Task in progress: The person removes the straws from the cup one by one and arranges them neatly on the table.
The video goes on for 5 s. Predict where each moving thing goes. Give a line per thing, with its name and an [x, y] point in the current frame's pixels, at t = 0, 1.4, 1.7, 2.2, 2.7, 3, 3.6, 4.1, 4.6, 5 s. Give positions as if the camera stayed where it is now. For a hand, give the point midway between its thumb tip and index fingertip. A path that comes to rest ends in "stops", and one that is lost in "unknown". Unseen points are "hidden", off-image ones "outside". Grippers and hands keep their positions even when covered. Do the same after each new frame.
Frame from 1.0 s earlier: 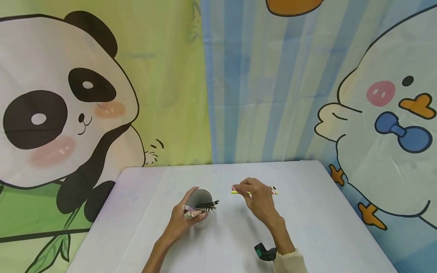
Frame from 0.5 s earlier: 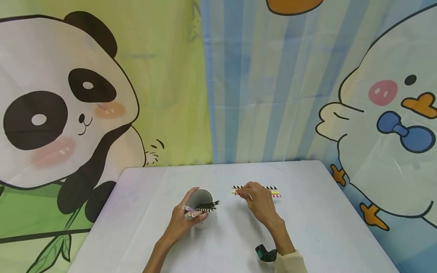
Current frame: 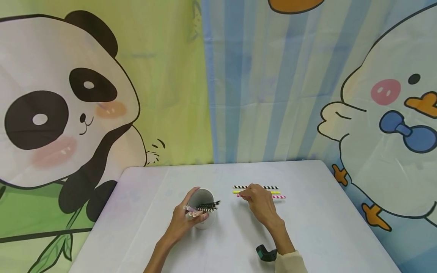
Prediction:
right hand: [240, 198] [237, 199] [236, 199] [237, 199] [236, 199] [236, 199] [236, 198] [235, 192] [225, 188] [207, 200]

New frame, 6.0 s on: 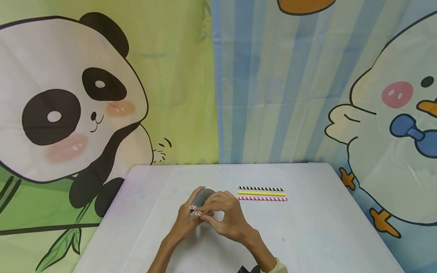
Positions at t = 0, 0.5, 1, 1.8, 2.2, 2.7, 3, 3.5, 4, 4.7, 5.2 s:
orange and white striped straw: [201, 215] [204, 211] [207, 206] [210, 203] [214, 200] [220, 195] [228, 192] [243, 191] [250, 198] stops
right hand: [197, 215] [199, 208] [205, 199] [212, 195] [217, 191] [229, 182] [241, 177] [260, 173] [264, 176] [258, 180] [251, 183]

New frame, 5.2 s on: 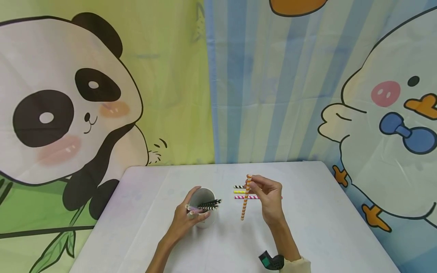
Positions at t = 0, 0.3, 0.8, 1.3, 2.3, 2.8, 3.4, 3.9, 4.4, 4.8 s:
orange and white striped straw: [246, 198] [249, 197] [253, 198] [255, 201] [260, 200] stops
right hand: [247, 181] [244, 184] [239, 188] [234, 196] [237, 201] stops

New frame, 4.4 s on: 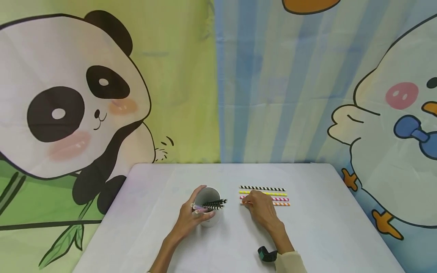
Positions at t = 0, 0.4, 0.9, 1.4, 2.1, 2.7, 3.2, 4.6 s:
right hand: [243, 205] [243, 203] [243, 203] [243, 201] [238, 187] [216, 199] [202, 210] [199, 208]

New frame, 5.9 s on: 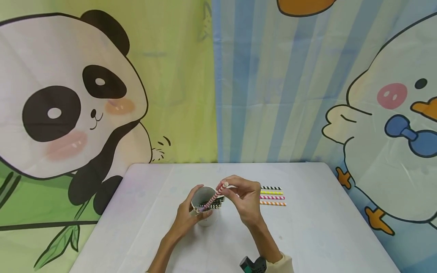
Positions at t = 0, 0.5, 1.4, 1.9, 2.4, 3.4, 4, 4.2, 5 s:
red and white striped straw: [213, 199] [222, 194] [244, 191] [255, 189] [256, 192] [258, 194] [260, 196] [262, 198] [265, 202]
right hand: [218, 189] [230, 183] [256, 179] [266, 175] [266, 176] [255, 183] [250, 186] [247, 189] [244, 200]

